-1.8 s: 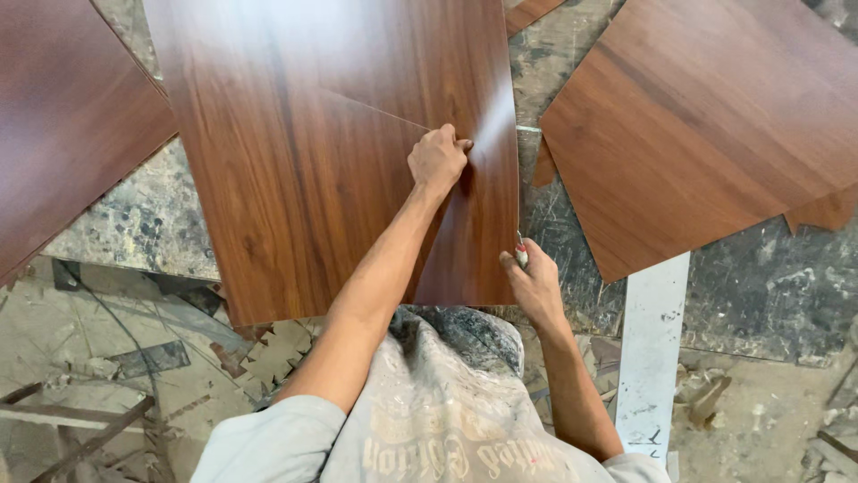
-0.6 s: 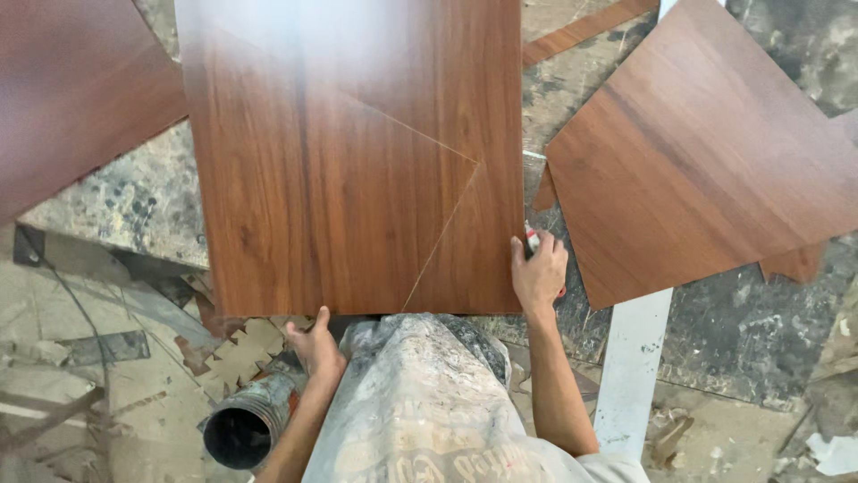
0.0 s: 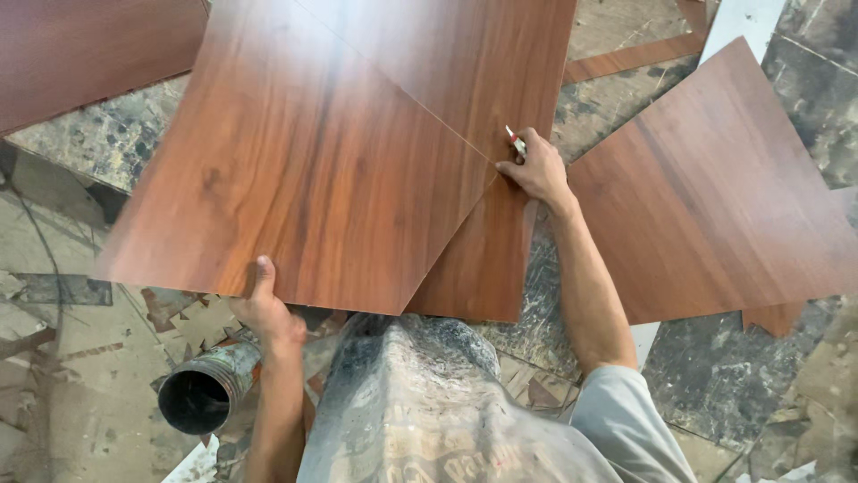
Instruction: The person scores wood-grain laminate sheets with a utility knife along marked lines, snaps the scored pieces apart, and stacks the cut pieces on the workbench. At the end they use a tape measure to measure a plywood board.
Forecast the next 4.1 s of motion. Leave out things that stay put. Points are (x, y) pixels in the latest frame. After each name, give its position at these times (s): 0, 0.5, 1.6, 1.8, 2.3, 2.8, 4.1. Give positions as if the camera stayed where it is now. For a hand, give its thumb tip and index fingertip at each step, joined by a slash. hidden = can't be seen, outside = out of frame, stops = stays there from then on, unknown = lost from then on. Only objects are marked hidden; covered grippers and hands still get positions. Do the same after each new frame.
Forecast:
red and white utility knife: (519, 145) (509, 146) (404, 47) (387, 27) outside outside outside
large wood-grain laminate sheet with white sticker: (489, 54) (482, 38) outside stops
angular wood-grain laminate piece: (295, 168) (249, 153) (227, 82) (221, 59) (200, 35) outside (185, 151)
left hand: (267, 260)/(255, 250) (308, 245)/(297, 242) (285, 198)/(278, 182) (297, 179)/(298, 168) (309, 164)/(316, 164) (320, 143)/(325, 139) (131, 276)/(137, 262)
right hand: (499, 166)/(518, 145) (498, 161)/(511, 142) (387, 56)/(408, 44) (367, 43)/(389, 29) (339, 15)/(364, 5) outside outside

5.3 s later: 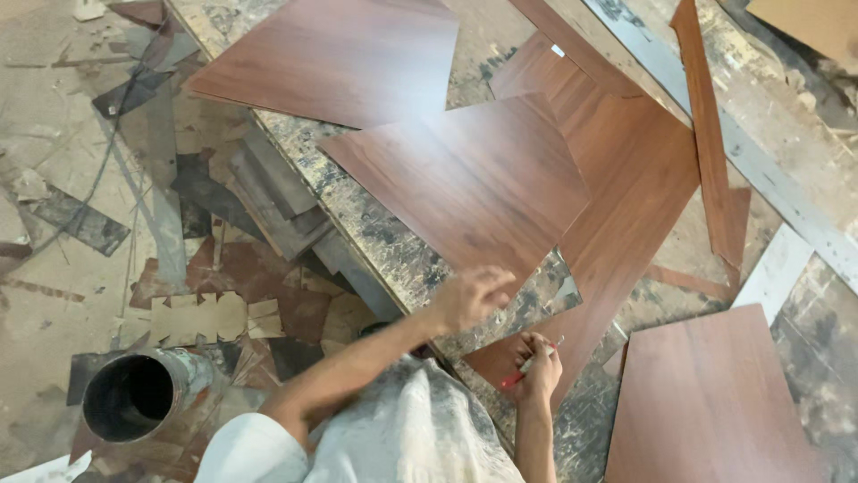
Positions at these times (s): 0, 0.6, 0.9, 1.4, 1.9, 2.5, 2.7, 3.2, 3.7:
red and white utility knife: (528, 362) (545, 282) (556, 278) (555, 171) (576, 367) (551, 422) (543, 415) (525, 387) (487, 359)
large wood-grain laminate sheet with white sticker: (623, 161) (623, 161) (623, 161) (623, 161) (623, 161) (608, 218) (608, 215) (600, 207) (597, 199)
angular wood-grain laminate piece: (476, 181) (484, 184) (484, 184) (435, 49) (343, 67) (336, 77) (361, 75) (376, 70) (376, 70)
left hand: (499, 297)/(506, 284) (434, 257)/(432, 222) (431, 250)/(437, 218) (366, 126)/(388, 105) (361, 165)/(362, 118) (379, 148)/(382, 112) (376, 146)/(390, 124) (424, 223)/(427, 198) (424, 280)/(428, 264)
right hand: (536, 336)/(532, 332) (544, 267)/(547, 260) (542, 264)/(550, 259) (539, 152)/(537, 146) (577, 347)/(575, 347) (555, 417)/(564, 418) (545, 409)/(558, 412) (527, 378)/(517, 381) (488, 346)/(470, 350)

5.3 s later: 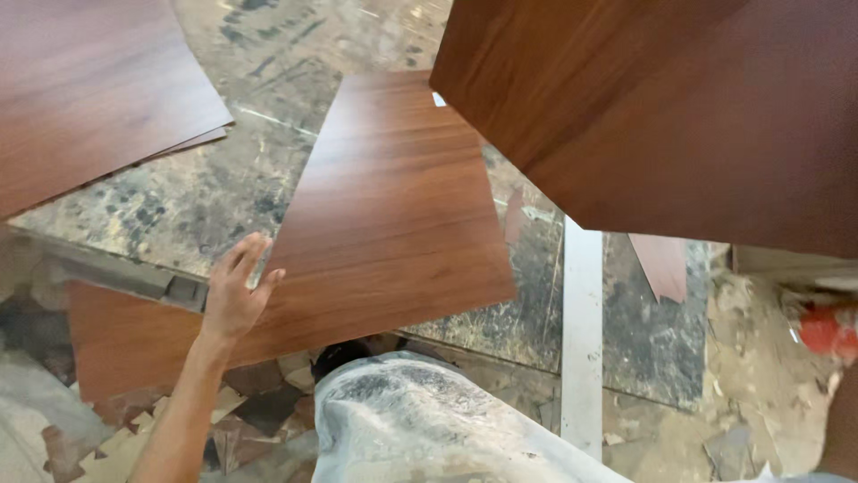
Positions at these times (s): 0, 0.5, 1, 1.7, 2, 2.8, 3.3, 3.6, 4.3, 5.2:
red and white utility knife: hidden hidden (409, 114) (479, 321) (479, 316) (503, 330) (501, 325) (482, 295) (485, 296) (490, 308)
large wood-grain laminate sheet with white sticker: (382, 221) (382, 221) (382, 221) (454, 177) (459, 170) (473, 176) (471, 170) (479, 168) (476, 141) (508, 189)
angular wood-grain laminate template: (664, 114) (390, 161) (363, 227) (371, 235) (372, 238) (376, 237) (363, 230) (369, 220) (383, 191) (382, 205)
left hand: (278, 269)/(264, 238) (247, 251)/(129, 220) (237, 313)/(233, 310) (250, 364)/(252, 355) (244, 354)/(235, 349) (233, 354)/(222, 347) (211, 336)/(195, 330) (194, 282)/(175, 279) (219, 243)/(197, 247) (226, 262)/(206, 263)

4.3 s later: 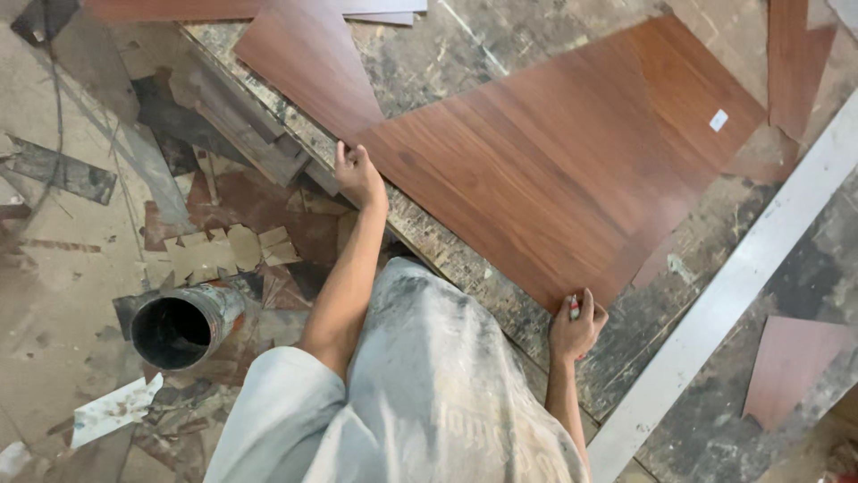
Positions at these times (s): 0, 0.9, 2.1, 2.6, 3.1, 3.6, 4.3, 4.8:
red and white utility knife: (574, 310) (572, 323) (576, 316) (575, 314) (578, 316) (580, 315) (591, 317) (587, 319)
large wood-grain laminate sheet with white sticker: (677, 154) (678, 215) (639, 273) (707, 136) (702, 131) (705, 130) (683, 121) (703, 131)
angular wood-grain laminate template: (550, 168) (538, 181) (525, 196) (548, 174) (545, 169) (549, 171) stops
left hand: (358, 134)/(337, 127) (355, 154)/(336, 144) (333, 149)/(330, 134) (345, 149)/(338, 132) (346, 151)/(334, 139) (348, 148)/(338, 134) (356, 139)/(339, 128) (353, 147)/(339, 135)
right hand: (569, 295)/(590, 286) (566, 309)/(588, 302) (561, 306)/(577, 301) (565, 301)/(581, 295) (567, 303)/(583, 296) stops

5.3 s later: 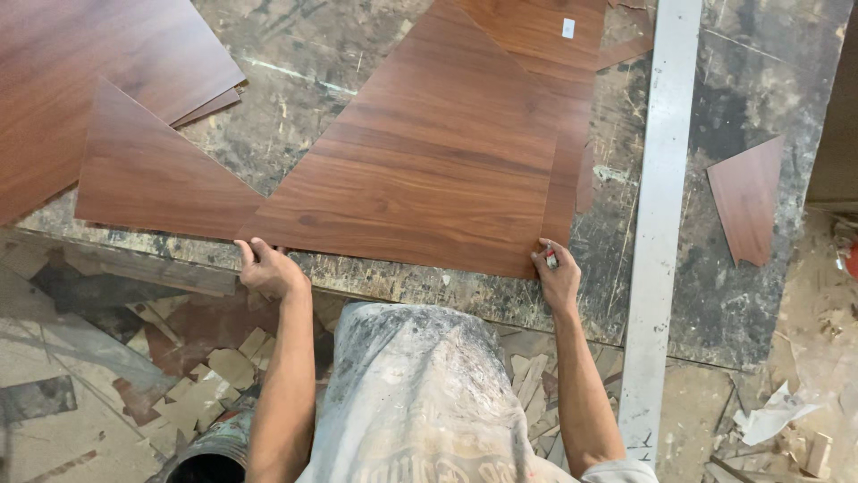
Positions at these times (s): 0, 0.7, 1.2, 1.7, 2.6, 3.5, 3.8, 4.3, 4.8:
red and white utility knife: (551, 259) (547, 257) (545, 258) (541, 259) (516, 252) (547, 192) (544, 154) (539, 158) (515, 306)
large wood-grain laminate sheet with white sticker: (536, 54) (547, 56) (546, 56) (561, 64) (588, 158) stops
angular wood-grain laminate template: (436, 154) (431, 158) (434, 156) (441, 154) (453, 150) stops
left hand: (254, 238)/(235, 233) (251, 235)/(231, 228) (247, 237)/(239, 228) (242, 235)/(243, 225) (479, 206)/(485, 162) (495, 224)/(519, 149) (493, 222)/(523, 151) (498, 223)/(523, 152) (493, 228)/(511, 175)
right hand: (535, 254)/(545, 239) (531, 253)/(541, 238) (530, 254)/(540, 239) (525, 255)/(535, 243) (506, 252)/(514, 248) (543, 203)/(537, 212) (546, 155)/(541, 180) (535, 161)/(540, 179) (509, 304)/(522, 315)

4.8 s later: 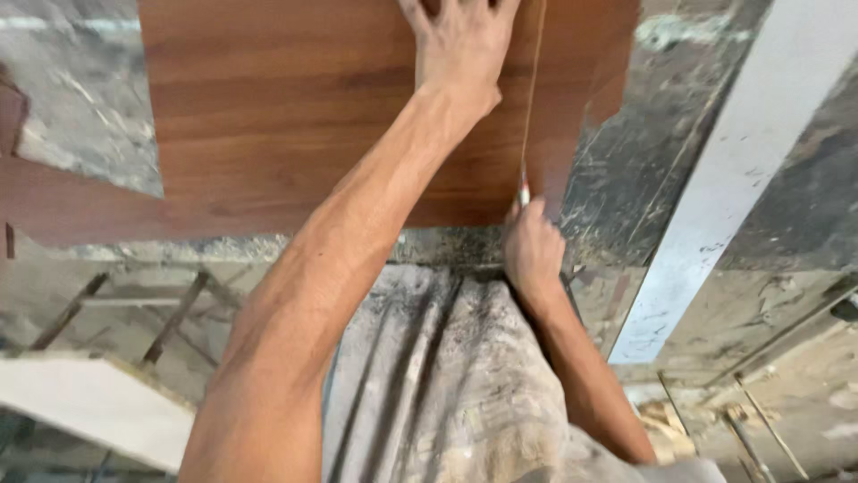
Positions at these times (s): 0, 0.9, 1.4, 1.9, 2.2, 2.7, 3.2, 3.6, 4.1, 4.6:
red and white utility knife: (524, 196) (544, 56) (520, 199) (595, 120) (586, 93) (522, 94) (638, 4) outside outside outside
large wood-grain laminate sheet with white sticker: (576, 67) (576, 67) (576, 67) (576, 67) (576, 67) outside outside outside outside outside
left hand: (486, 90)/outside (483, 106)/outside (484, 145)/(508, 36) (486, 97)/outside (491, 94)/outside (490, 99)/outside (505, 23)/outside outside outside outside
right hand: (514, 196)/(533, 205) (539, 65)/(546, 81) (512, 209)/(525, 217) (579, 123)/(593, 129) (569, 86)/(583, 85) (532, 100)/(548, 97) (615, 1)/outside outside outside outside

